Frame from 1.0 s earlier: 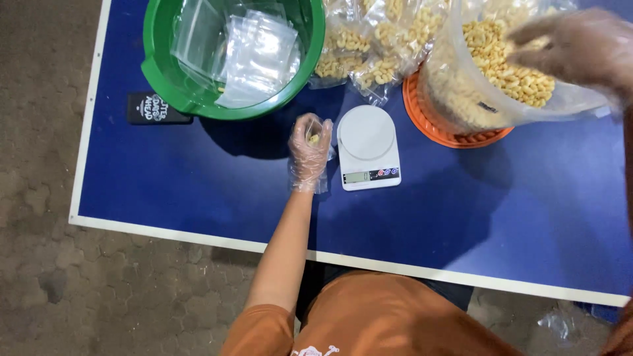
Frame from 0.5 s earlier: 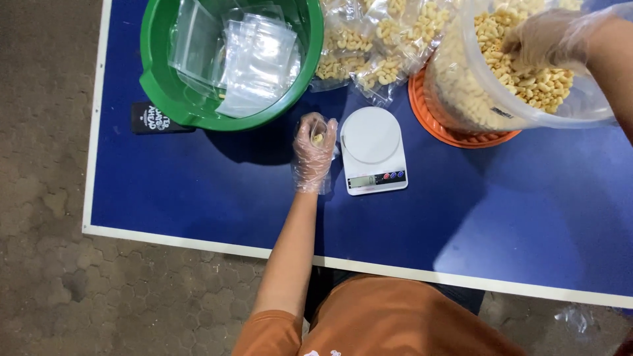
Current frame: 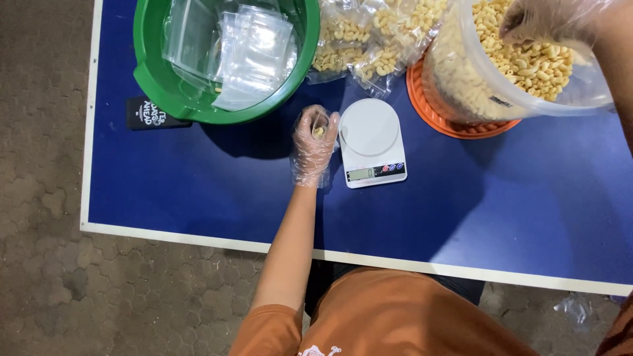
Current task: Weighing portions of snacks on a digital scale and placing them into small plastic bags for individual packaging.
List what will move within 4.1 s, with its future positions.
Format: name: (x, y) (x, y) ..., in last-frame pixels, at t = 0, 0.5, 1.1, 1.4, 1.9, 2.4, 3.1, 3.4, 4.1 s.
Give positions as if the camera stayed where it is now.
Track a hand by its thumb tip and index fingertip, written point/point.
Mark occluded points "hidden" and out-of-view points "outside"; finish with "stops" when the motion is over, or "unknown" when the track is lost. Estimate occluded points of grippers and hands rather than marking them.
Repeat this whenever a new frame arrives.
small clear plastic bag with snacks: (319, 130) (322, 129) (324, 136) (323, 135) (320, 136) (321, 134) (323, 142) (366, 164) (373, 166)
left hand: (335, 115)/(325, 117) (342, 117)/(326, 115) (344, 130)/(331, 121) (340, 128)/(329, 119) (338, 126)/(328, 122) (337, 124)/(329, 120) (337, 133)/(328, 124) (392, 157)/(375, 146) (399, 160)/(386, 147)
right hand: (508, 42)/(502, 39) (535, 19)/(548, 17) (335, 134)/(310, 95) (342, 130)/(310, 95) (396, 59)/(402, 34) (492, 85)/(478, 68) (521, 8)/(526, 9) (420, 163)/(411, 155) (431, 137)/(421, 97)

